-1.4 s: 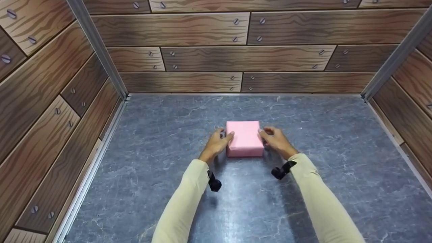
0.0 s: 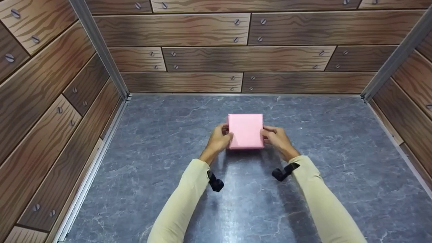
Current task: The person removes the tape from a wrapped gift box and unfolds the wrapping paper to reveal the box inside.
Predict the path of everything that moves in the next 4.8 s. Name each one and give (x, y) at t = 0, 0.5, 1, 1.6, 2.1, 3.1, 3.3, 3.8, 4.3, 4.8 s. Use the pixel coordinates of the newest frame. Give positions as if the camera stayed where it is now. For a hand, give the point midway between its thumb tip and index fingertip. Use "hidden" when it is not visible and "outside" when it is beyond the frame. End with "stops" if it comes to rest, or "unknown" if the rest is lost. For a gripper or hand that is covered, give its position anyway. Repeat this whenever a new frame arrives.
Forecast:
pink wrapped gift box: (246, 132) (245, 129) (245, 127) (247, 131) (245, 135) (246, 144) stops
left hand: (237, 132) (236, 128) (233, 121) (233, 126) (233, 132) (236, 143) (236, 143) (240, 141) (247, 146) (247, 146)
right hand: (267, 131) (269, 130) (271, 128) (271, 128) (268, 138) (268, 150) (268, 150) (268, 141) (260, 141) (260, 141)

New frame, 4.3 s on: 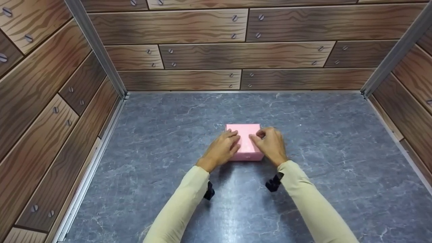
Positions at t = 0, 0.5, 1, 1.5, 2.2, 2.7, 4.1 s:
right hand: (259, 139) (259, 139) (263, 138) (267, 137) (274, 138) (280, 138) (288, 141)

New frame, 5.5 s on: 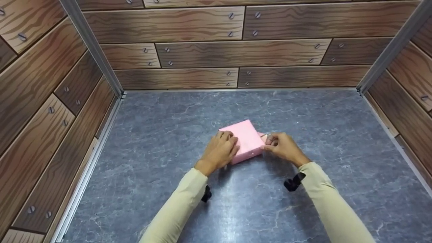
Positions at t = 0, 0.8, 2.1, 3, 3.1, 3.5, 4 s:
left hand: (243, 146) (243, 147) (248, 154) (246, 147) stops
right hand: (270, 150) (266, 146) (260, 141) (254, 143) stops

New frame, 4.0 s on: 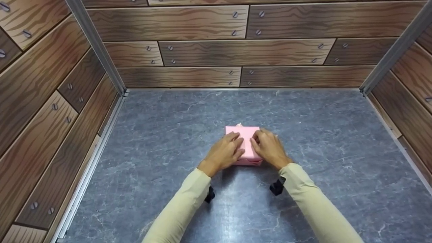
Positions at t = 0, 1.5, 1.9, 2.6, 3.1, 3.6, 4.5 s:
right hand: (259, 143) (278, 141) (281, 141) (281, 141) (276, 141) (272, 138) (272, 138)

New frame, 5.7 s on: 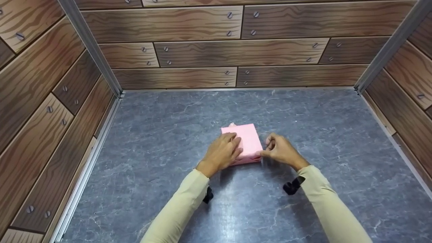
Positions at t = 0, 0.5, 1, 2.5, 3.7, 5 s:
right hand: (267, 152) (269, 149) (262, 146) (254, 144) stops

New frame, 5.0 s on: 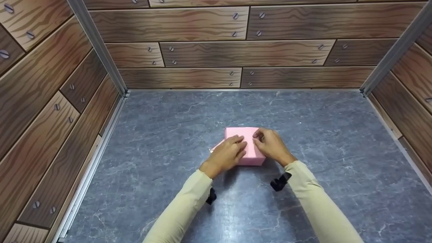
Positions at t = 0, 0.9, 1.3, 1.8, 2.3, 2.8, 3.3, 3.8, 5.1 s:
right hand: (260, 142) (269, 143) (272, 142) (275, 143) (279, 143) (281, 144) (287, 145) (289, 145) (270, 155)

